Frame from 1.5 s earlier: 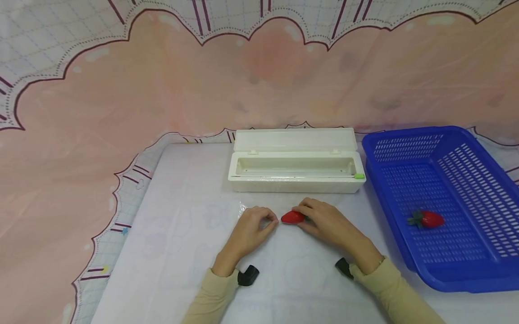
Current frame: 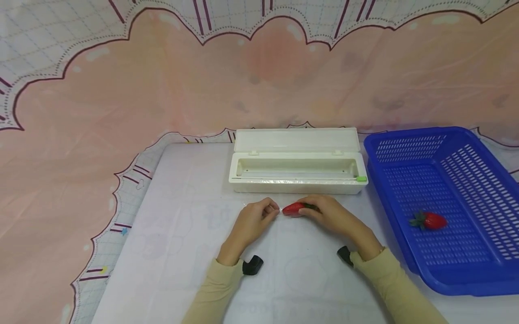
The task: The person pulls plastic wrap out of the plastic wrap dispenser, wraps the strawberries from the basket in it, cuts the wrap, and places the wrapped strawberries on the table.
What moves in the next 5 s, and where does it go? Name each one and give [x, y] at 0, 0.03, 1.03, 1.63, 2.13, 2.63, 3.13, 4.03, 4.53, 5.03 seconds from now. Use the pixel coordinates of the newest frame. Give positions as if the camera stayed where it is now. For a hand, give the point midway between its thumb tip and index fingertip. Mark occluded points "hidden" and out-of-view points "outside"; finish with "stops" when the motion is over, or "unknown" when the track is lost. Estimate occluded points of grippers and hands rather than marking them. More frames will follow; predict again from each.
left hand: [273, 211] [273, 211] [285, 209] [285, 210] [284, 207] [283, 208] [282, 207] [285, 210] [290, 208] [289, 204]

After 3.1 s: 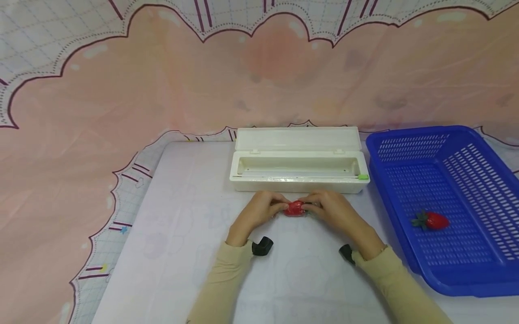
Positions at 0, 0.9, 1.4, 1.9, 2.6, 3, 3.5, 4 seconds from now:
left hand: [283, 206] [286, 209] [291, 207] [290, 204] [291, 201] [291, 201] [289, 206] [264, 200]

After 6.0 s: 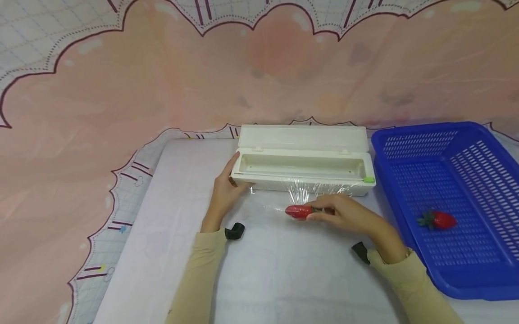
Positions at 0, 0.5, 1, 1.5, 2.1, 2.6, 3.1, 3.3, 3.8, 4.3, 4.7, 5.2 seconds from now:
left hand: [241, 168] [241, 168] [240, 170] [240, 169] [240, 168] [240, 170] [252, 186] [286, 205] [292, 206] [289, 206] [292, 207] [294, 206]
right hand: [301, 217] [301, 222] [302, 218] [299, 222] [300, 226] [304, 217] [303, 214] [301, 212] [300, 210] [299, 209] [302, 209] [302, 206]

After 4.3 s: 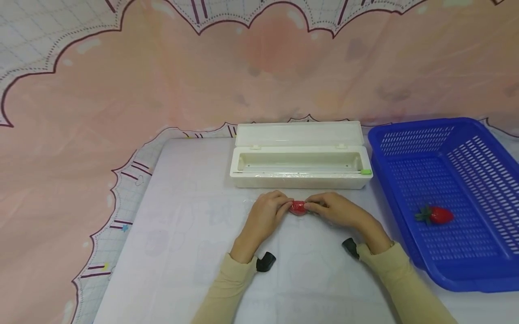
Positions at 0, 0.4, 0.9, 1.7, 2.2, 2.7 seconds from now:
right hand: [297, 206] [300, 206] [300, 203] [297, 197] [298, 196] unknown

